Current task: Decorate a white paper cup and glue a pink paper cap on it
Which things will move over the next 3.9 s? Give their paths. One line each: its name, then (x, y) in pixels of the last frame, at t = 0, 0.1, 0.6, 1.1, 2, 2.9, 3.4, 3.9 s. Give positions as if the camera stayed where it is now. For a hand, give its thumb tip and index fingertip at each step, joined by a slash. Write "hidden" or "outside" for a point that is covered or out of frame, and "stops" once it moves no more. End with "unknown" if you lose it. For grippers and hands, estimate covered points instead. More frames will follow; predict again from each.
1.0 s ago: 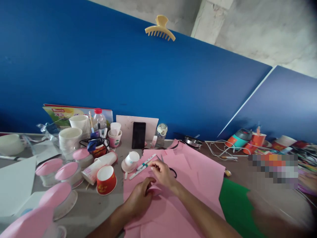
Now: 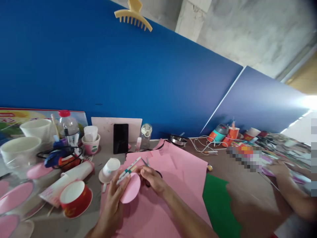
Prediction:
pink paper circle cap: (131, 188) (131, 189) (128, 183) (136, 197) stops
pink and white glue stick: (138, 143) (138, 143) (138, 143) (138, 143) (139, 143) (129, 180) (127, 177) (130, 174)
left hand: (119, 192)/(129, 177) (120, 193)/(131, 179) (126, 182)/(129, 179) (131, 197)/(136, 183) (129, 200)/(138, 192) (126, 185)/(127, 177) (127, 183)/(128, 177) (128, 186)/(129, 180)
right hand: (139, 170)/(135, 175) (136, 175)/(133, 177) (134, 181)/(134, 173) (146, 159)/(145, 159) (139, 144)/(138, 139) (137, 184)/(140, 159) (141, 185)/(142, 164) (131, 184)/(125, 173)

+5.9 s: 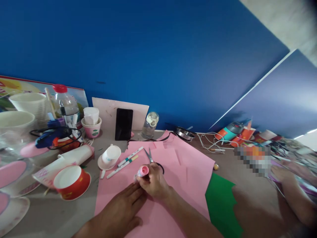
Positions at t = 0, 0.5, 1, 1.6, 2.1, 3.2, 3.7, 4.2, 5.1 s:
pink and white glue stick: (142, 173) (144, 168) (145, 169) (145, 173) (142, 173) (144, 172) (143, 170) (153, 161) (155, 145)
left hand: (138, 221)/(151, 197) (137, 219)/(150, 197) (136, 220)/(148, 197) (136, 221)/(149, 197) (136, 222)/(150, 197) (137, 220)/(149, 198) (138, 220)/(149, 198) (138, 219)/(148, 198) (141, 215)/(146, 205)
right hand: (140, 175)/(140, 173) (142, 172)/(143, 171) (142, 171)/(142, 169) (143, 174)/(144, 170) (143, 172)/(142, 170) (143, 172)/(142, 170) (141, 173)/(141, 171) (150, 173)/(150, 158) (155, 147)/(154, 147)

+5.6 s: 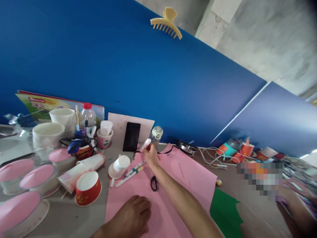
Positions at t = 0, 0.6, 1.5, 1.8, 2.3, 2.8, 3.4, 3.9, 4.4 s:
left hand: (149, 227)/(153, 218) (148, 228)/(152, 218) (134, 194)/(136, 188) (133, 194)/(134, 190) (131, 193)/(133, 192) (133, 196)/(133, 192) (134, 193)/(134, 194) (137, 182)/(134, 183) (138, 180)/(133, 190)
right hand: (144, 148)/(145, 144) (145, 150)/(149, 141) (148, 183)/(146, 187) (150, 184)/(147, 186) (150, 185)/(146, 187) (153, 183)/(149, 181) (155, 181)/(151, 180) (148, 187)/(146, 184) (151, 188)/(147, 191)

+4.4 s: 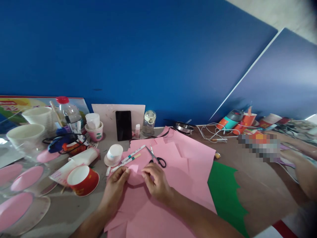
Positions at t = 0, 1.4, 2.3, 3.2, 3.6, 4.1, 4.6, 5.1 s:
pink paper circle cap: (136, 175) (137, 181) (138, 182) (138, 184) (138, 184) (140, 178) stops
left hand: (131, 168)/(129, 176) (134, 173)/(135, 174) (135, 173)/(137, 174) (135, 174)/(136, 176) (135, 174)/(136, 177) (137, 174)/(134, 182) (135, 175)/(134, 184) (134, 176)/(135, 176)
right hand: (145, 173)/(141, 175) (145, 174)/(142, 167) (142, 172)/(139, 167) (142, 174)/(142, 180) (143, 174)/(143, 181) (145, 169)/(146, 175) stops

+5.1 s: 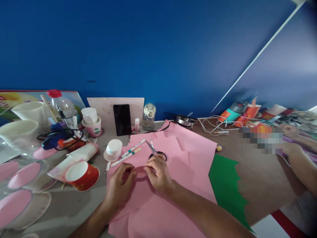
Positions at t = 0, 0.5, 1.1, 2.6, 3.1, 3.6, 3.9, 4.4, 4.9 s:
pink paper circle cap: (140, 173) (131, 177) (137, 168) (129, 178) (131, 180) (128, 178) stops
pink and white glue stick: (137, 125) (137, 125) (137, 125) (137, 125) (137, 125) (137, 125) (137, 125) (138, 123) (156, 130)
small white paper cup with brim: (113, 150) (113, 150) (113, 150) (113, 150) (115, 151) (120, 157) (133, 162) (132, 161) (134, 164)
left hand: (134, 171)/(135, 171) (126, 172)/(126, 170) (127, 162)/(129, 163) (117, 160)/(106, 148) (115, 157)/(107, 147) (124, 162)/(115, 151) (133, 170)/(131, 155) stops
right hand: (148, 165)/(145, 170) (147, 168)/(143, 163) (143, 166)/(144, 155) (145, 167)/(142, 156) (143, 179)/(140, 157) (137, 132)/(138, 128) (137, 127)/(137, 126) (136, 125)/(139, 122) (158, 128)/(158, 122)

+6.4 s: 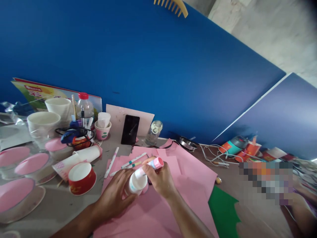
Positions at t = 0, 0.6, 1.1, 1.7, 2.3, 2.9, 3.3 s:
pink and white glue stick: (151, 167) (149, 168) (154, 162) (151, 171) (143, 185) (153, 168) (151, 168)
small white paper cup with brim: (137, 182) (137, 183) (132, 177) (130, 173) (130, 175) (130, 174) (131, 176)
left hand: (132, 190)/(136, 171) (132, 188)/(136, 175) (128, 181)/(129, 169) (127, 177)/(128, 166) (128, 179)/(130, 167) (128, 178)/(129, 165) (131, 179)/(131, 167)
right hand: (142, 165)/(141, 167) (140, 168)/(141, 170) (147, 160)/(146, 166) (141, 170)/(141, 167) (134, 187)/(135, 185) (146, 170)/(147, 167) (145, 169)/(145, 169)

